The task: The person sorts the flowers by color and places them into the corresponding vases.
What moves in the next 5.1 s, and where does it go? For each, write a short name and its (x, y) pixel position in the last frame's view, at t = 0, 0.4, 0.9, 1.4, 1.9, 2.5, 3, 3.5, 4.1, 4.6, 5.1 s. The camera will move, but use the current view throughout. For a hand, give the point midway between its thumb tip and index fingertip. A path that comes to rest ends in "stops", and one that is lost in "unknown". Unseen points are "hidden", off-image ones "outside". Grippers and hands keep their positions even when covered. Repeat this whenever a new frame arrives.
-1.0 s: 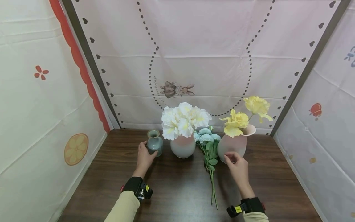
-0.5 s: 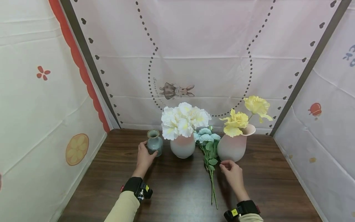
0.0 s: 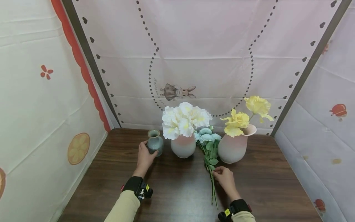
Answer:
light blue rose stem: (209, 150) (210, 150) (211, 151) (211, 150) (213, 147) (217, 133) (221, 122) (220, 109) (206, 101) (196, 99) (180, 95)
right hand: (207, 170) (206, 171) (207, 171) (208, 171) (209, 169) (210, 161) (211, 153) (209, 145) (197, 141) (189, 139) (176, 136)

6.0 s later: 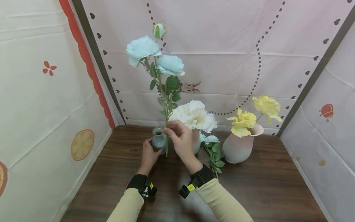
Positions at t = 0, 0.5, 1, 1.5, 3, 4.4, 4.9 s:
light blue rose stem: (164, 85) (152, 86) (151, 82) (146, 81) (145, 102) (139, 123) (145, 119)
right hand: (158, 126) (149, 125) (146, 119) (144, 114) (148, 123) (150, 130) (156, 134)

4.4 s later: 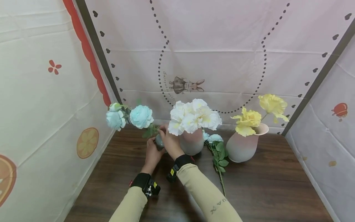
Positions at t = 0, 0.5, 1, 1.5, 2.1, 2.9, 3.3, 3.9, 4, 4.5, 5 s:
light blue rose stem: (142, 121) (149, 118) stops
light blue rose stem: (217, 153) (217, 153) (217, 153) (217, 153) (217, 153) (217, 153) (217, 153) (218, 153) (218, 153) (218, 153) (222, 148)
right hand: (153, 129) (159, 133) (163, 142) (172, 147) (195, 147) (219, 159) (217, 168) (213, 172) (213, 172) (213, 172) (215, 167)

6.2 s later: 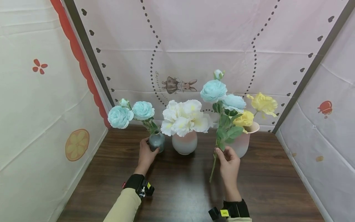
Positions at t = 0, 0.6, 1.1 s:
light blue rose stem: (224, 120) (209, 109) (187, 114)
right hand: (210, 147) (195, 140) (176, 135)

